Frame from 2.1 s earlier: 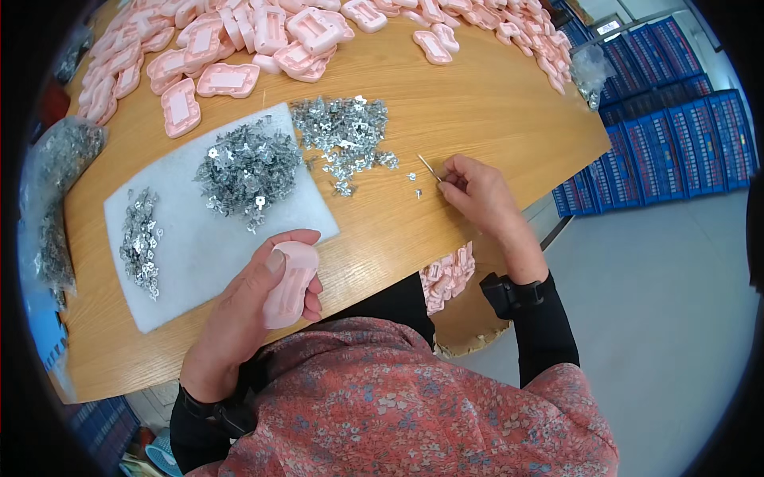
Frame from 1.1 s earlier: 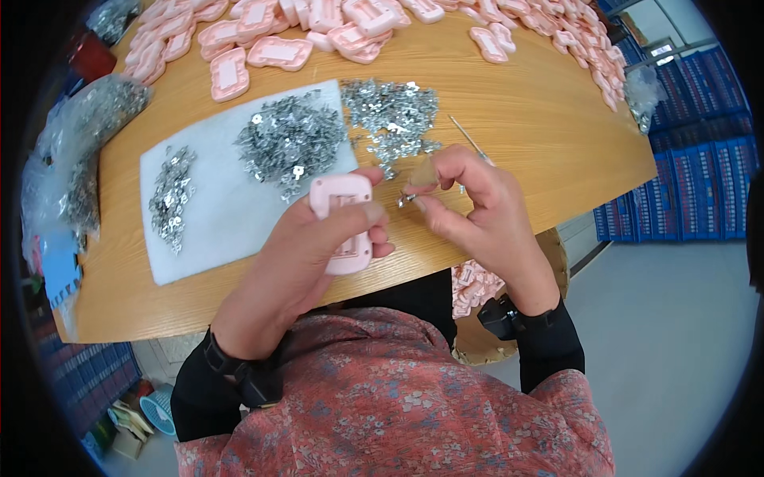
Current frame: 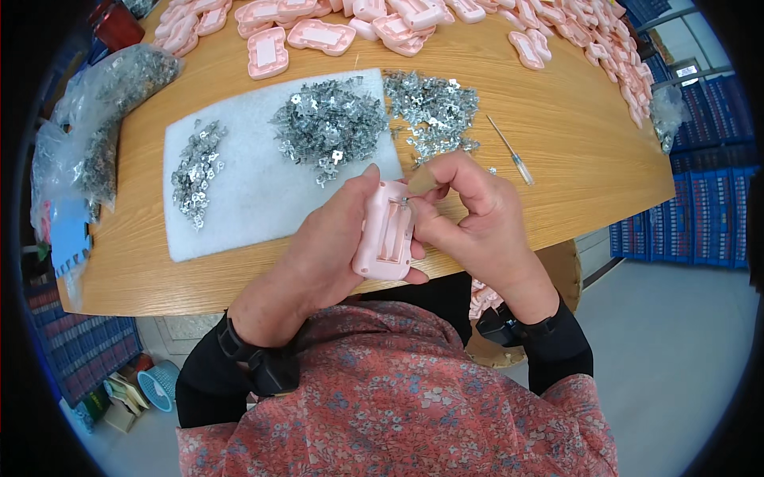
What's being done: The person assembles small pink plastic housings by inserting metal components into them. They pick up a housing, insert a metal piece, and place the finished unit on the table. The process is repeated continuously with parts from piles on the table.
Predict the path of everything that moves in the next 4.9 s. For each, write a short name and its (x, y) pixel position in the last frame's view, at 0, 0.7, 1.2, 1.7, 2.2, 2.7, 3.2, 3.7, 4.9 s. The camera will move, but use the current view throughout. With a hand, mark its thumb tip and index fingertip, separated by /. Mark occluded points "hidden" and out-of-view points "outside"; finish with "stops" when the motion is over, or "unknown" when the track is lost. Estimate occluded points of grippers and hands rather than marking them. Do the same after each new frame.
pink plastic housing: (386, 230) (389, 239) (401, 238) (403, 238) (355, 206) (383, 203) (398, 272) (357, 241) (368, 223)
small metal battery contact: (496, 188) (496, 188) (496, 188) (496, 188) (496, 188) (496, 188) (496, 188) (494, 189) (379, 200)
left hand: (367, 167)/(419, 203) (379, 177)/(425, 205) (397, 218)/(408, 189) (395, 214)/(406, 178) (360, 166)/(401, 183) (383, 179)/(396, 174) (416, 266)/(421, 255) (373, 224)/(394, 213) (344, 169)/(398, 186)
right hand: (414, 205)/(420, 191) (411, 213)/(410, 200) (421, 208)/(414, 191) (420, 208)/(421, 182) (420, 207)/(422, 176) (405, 247)/(419, 188) (437, 267)/(433, 236) (504, 187)/(507, 175) (399, 215)/(395, 199)

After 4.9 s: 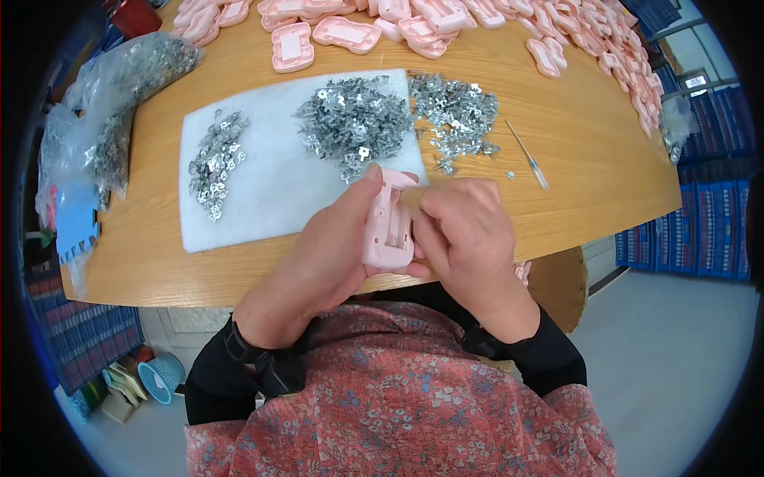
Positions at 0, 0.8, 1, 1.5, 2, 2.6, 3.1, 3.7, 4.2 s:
pink plastic housing: (390, 221) (407, 232) (395, 237) (364, 237) (347, 253) (293, 237) (330, 208) (356, 219) (360, 224)
small metal battery contact: hidden hidden hidden hidden hidden (355, 183) (369, 206) (388, 199) (370, 200)
left hand: (370, 166)/(421, 185) (407, 217)/(412, 184) (394, 203)/(405, 196) (370, 204)/(411, 211) (345, 220)/(379, 204) (295, 223)/(314, 189) (349, 198)/(354, 162) (343, 179)/(379, 169) (342, 180)/(385, 179)
right hand: (422, 213)/(421, 197) (429, 209)/(432, 182) (437, 208)/(432, 179) (408, 220)/(411, 190) (435, 193)/(430, 176) (374, 179)/(373, 174) (383, 204)/(391, 194) (393, 203)/(398, 198) (384, 202)/(396, 199)

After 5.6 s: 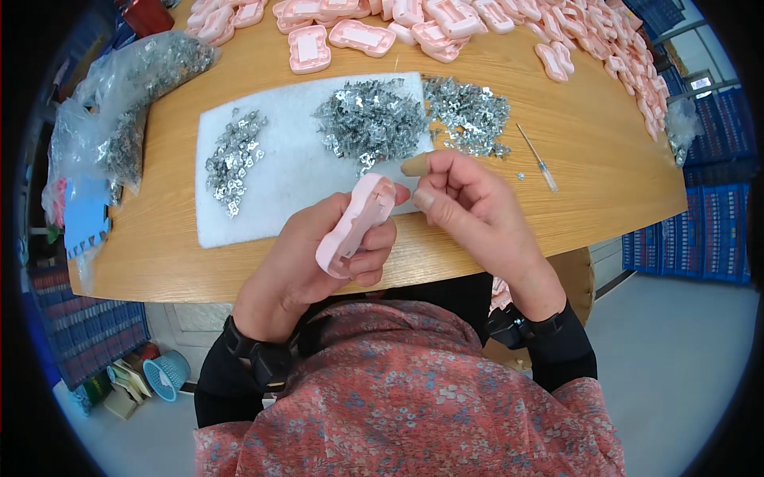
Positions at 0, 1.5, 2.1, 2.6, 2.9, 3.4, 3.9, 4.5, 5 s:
pink plastic housing: (309, 49) (299, 19) (265, 158) (299, 209) (344, 202) (360, 200) (363, 194) (375, 211) (385, 222)
small metal battery contact: hidden hidden hidden (385, 174) (379, 205) (391, 207) (399, 200) (403, 180) (391, 193)
left hand: (360, 195)/(406, 198) (332, 44)/(298, 19) (245, 130)/(290, 101) (303, 199)/(315, 158) (362, 201)/(363, 156) (380, 201)/(380, 153) (387, 198)/(378, 146) (354, 168)/(405, 170) (370, 177)/(417, 195)
right hand: (416, 198)/(413, 178) (589, 278)/(591, 270) (435, 198)/(439, 188) (394, 181)/(401, 171) (393, 210)/(396, 191) (404, 215)/(409, 190) (412, 196)/(413, 175) (410, 185)/(417, 165) (401, 192)/(406, 176)

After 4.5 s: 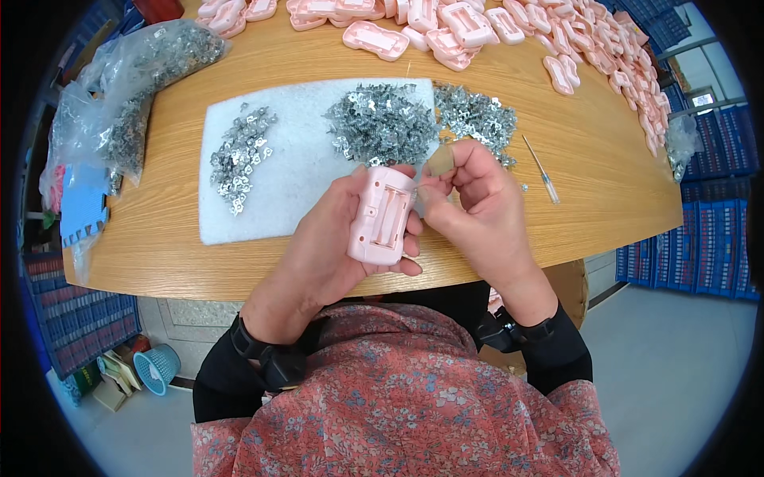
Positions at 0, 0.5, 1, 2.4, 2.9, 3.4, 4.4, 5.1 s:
pink plastic housing: (382, 216) (391, 227) (399, 238) (404, 242) (414, 244) (377, 240) (351, 215) (420, 218)
small metal battery contact: (414, 187) (401, 199) (408, 211) (416, 218) hidden hidden hidden hidden
small metal battery contact: (524, 187) (524, 187) (524, 187) (524, 187) (524, 187) (524, 187) (524, 187) (515, 210)
left hand: (364, 172)/(415, 176) (379, 181)/(424, 202) (385, 186)/(415, 183) (398, 193)/(423, 181) (407, 216)/(415, 194) (389, 205)/(418, 221) (354, 181)/(373, 170) (449, 216)/(443, 195)
right hand: (421, 192)/(429, 173) (410, 199)/(417, 183) (414, 208)/(411, 197) (426, 208)/(414, 197) (439, 203)/(429, 192) (417, 214)/(418, 204) (533, 191)/(537, 183) (515, 212)/(527, 207)

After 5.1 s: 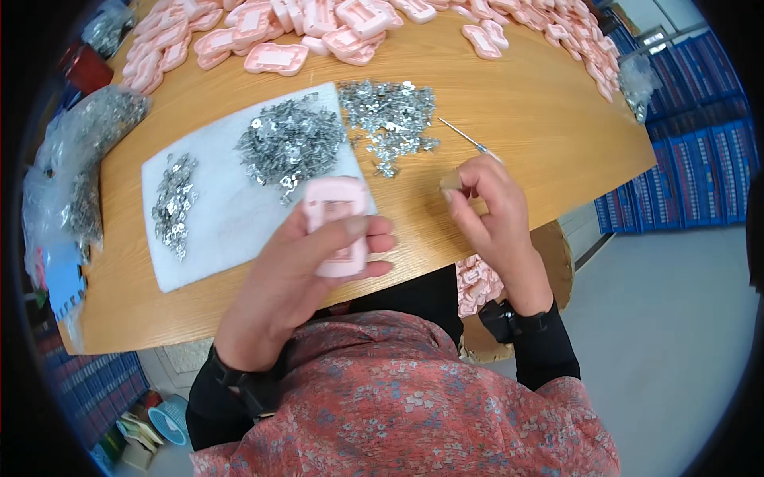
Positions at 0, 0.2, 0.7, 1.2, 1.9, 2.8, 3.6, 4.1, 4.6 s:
pink plastic housing: (337, 227) (368, 216) (356, 208) (361, 231) (363, 228) (342, 241) (321, 251) (368, 242) (476, 281)
small metal battery contact: (448, 193) (418, 218) (397, 217) (373, 206) hidden hidden hidden hidden hidden
left hand: (362, 218)/(360, 197) (397, 213)/(389, 190) (384, 223)/(372, 171) (340, 190)/(377, 186) (340, 180)/(380, 178) (344, 211)/(373, 201) (315, 205)/(373, 204) (328, 199)/(382, 217) (381, 224)/(406, 234)
right hand: (447, 195)/(458, 187) (427, 219)/(435, 207) (408, 217)/(410, 195) (386, 209)/(394, 195) (403, 200)/(406, 177) (396, 209)/(390, 182) (382, 221)/(371, 193) (406, 221)/(394, 203) (511, 268)/(498, 258)

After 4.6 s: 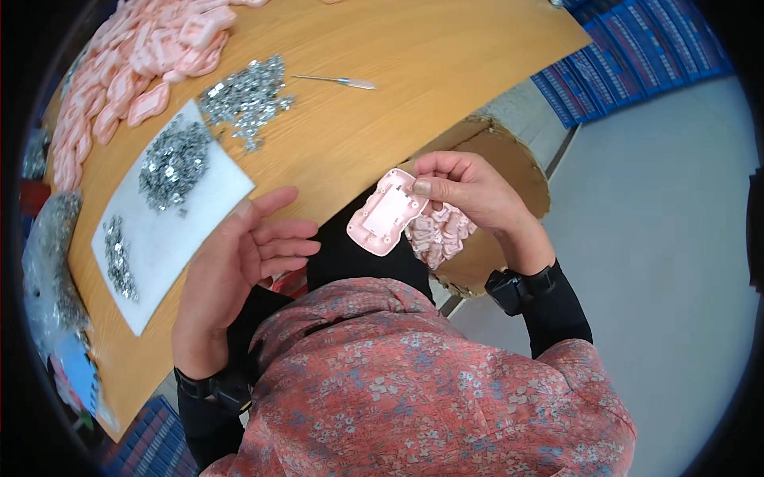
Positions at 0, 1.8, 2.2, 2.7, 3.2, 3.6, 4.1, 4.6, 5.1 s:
pink plastic housing: (387, 212) (191, 224) (219, 200) (236, 206) (241, 208) (249, 208) stops
small metal battery contact: hidden (284, 135) (250, 179) (228, 178) (228, 178) (233, 176) (246, 174) (232, 181) (247, 187)
left hand: (243, 195)/(291, 195) (198, 213)/(215, 180) (228, 184)/(240, 159) (197, 179)/(240, 159) (205, 179)/(247, 160) (212, 177)/(255, 163) (215, 175)/(258, 164) (218, 180)/(259, 166) (216, 183)/(256, 166)
right hand: (417, 183)/(404, 179) (295, 135)/(291, 126) (260, 172)/(253, 147) (239, 178)/(239, 158) (247, 178)/(240, 159) (246, 178)/(233, 162) (253, 173)/(254, 149) (262, 183)/(239, 167) (271, 205)/(239, 177)

